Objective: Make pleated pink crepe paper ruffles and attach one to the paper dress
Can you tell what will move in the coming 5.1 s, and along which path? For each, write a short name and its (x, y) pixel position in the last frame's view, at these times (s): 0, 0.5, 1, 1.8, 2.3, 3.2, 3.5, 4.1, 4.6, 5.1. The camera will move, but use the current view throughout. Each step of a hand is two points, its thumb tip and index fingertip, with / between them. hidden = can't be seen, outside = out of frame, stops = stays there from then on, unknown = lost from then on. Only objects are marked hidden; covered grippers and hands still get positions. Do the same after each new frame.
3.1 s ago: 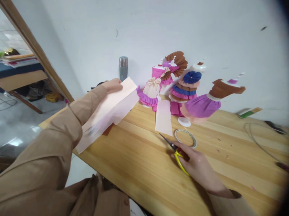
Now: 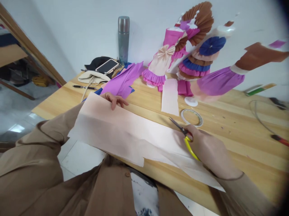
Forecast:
red and yellow handled scissors: (186, 136) (225, 141) (180, 168) (183, 142) (175, 145) (164, 151) (164, 149) (175, 147) (159, 150) (158, 148)
large pale pink crepe paper sheet: (142, 139) (167, 141) (174, 139) (170, 137) (168, 137) (165, 137) (166, 135) (165, 137) (165, 135) (164, 135)
left hand: (111, 105)/(111, 110) (131, 90)/(133, 92) (125, 147)/(128, 146) (126, 125)/(126, 126) (125, 130)/(117, 132) (117, 133)/(116, 137) (117, 132)/(116, 136) (116, 132)/(114, 136) (115, 132)/(115, 136) (111, 129)/(110, 130)
right hand: (188, 134)/(183, 131) (226, 139)/(224, 137) (172, 168)/(174, 167) (170, 149)/(171, 145) unknown

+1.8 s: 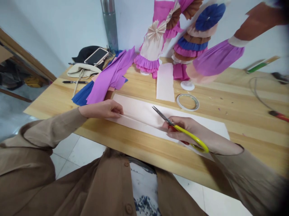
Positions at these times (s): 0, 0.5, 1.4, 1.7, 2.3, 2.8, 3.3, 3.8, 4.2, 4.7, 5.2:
red and yellow handled scissors: (176, 127) (169, 131) (159, 137) (159, 136) (169, 133) (154, 137) stops
large pale pink crepe paper sheet: (163, 123) (162, 124) (159, 124) (160, 122) (158, 124) (159, 122) (158, 122) (155, 122) (160, 121) stops
left hand: (120, 117)/(120, 118) (119, 121)/(111, 124) (111, 125)/(111, 129) (111, 125)/(111, 129) (110, 124)/(109, 128) (110, 125)/(109, 128) (105, 122)/(105, 123) (114, 138)/(123, 140) (126, 159)/(141, 145) (97, 138)/(110, 127) (123, 115)/(131, 102)

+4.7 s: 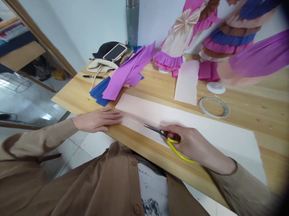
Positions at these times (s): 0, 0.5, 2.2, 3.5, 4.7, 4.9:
red and yellow handled scissors: (168, 137) (168, 138) (191, 113) (173, 109) (197, 125) (203, 128)
large pale pink crepe paper sheet: (177, 124) (177, 124) (125, 73) (142, 87) (140, 87) (140, 89)
left hand: (110, 131)/(122, 122) (136, 112)/(146, 100) (118, 90)/(118, 87) (138, 108)/(131, 114) (154, 103)/(157, 104) (161, 114)/(157, 108)
right hand: (171, 137)/(158, 130) (170, 137)/(158, 131) (172, 112)/(176, 105) (178, 109)/(169, 104) unknown

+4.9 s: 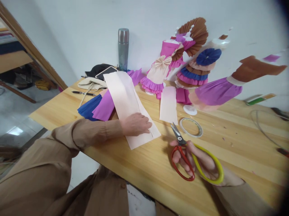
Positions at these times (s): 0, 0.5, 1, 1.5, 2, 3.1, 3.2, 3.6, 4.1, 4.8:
red and yellow handled scissors: (185, 150) (189, 159) (182, 156) (176, 147) (177, 147) (178, 152) (178, 152) (174, 151) (171, 151) (168, 149)
left hand: (149, 133)/(146, 127) (154, 144)/(147, 129) (156, 144)/(149, 127) (163, 147)/(149, 129) (162, 142)/(151, 130) (153, 148)/(150, 131) (153, 149)/(148, 132) (160, 146)/(147, 135) (150, 134)/(148, 135) (152, 133)/(148, 136)
right hand: (185, 141)/(170, 145) (197, 146)/(174, 160) (186, 141)/(168, 156) (178, 134)/(163, 147) (176, 134)/(163, 146) (182, 138)/(166, 155) (184, 140)/(167, 155) (181, 139)/(165, 154) (176, 139)/(159, 154) (174, 138)/(159, 152)

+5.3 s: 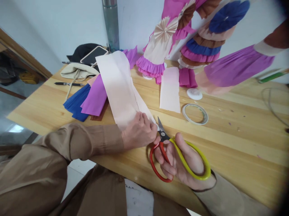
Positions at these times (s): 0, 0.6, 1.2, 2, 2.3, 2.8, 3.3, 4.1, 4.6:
red and yellow handled scissors: (168, 145) (172, 145) (170, 141) (171, 140) (169, 140) (171, 140) (169, 138) stops
left hand: (154, 127)/(147, 129) (150, 126)/(147, 128) (155, 129)/(147, 130) (152, 128)/(147, 131) (160, 133)/(147, 132) (152, 129)/(147, 133) (155, 132)/(147, 136) (153, 132)/(148, 136) (153, 133)/(147, 136)
right hand: (176, 132)/(158, 149) (175, 132)/(158, 145) (172, 127)/(157, 144) (176, 128)/(159, 144) (172, 127)/(156, 144) (169, 127)/(159, 142) (169, 123)/(158, 142) (168, 121)/(165, 149) (167, 123)/(160, 142)

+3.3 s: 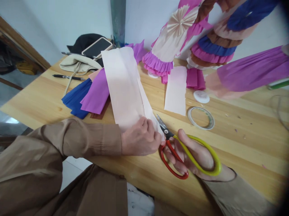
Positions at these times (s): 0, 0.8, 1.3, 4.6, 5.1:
large pale pink crepe paper sheet: (127, 94) (128, 94) (128, 94) hidden (133, 111)
right hand: (177, 127)/(161, 146) (176, 126)/(169, 154) (174, 127)/(164, 146) (173, 130)/(166, 147) (180, 131)/(166, 158)

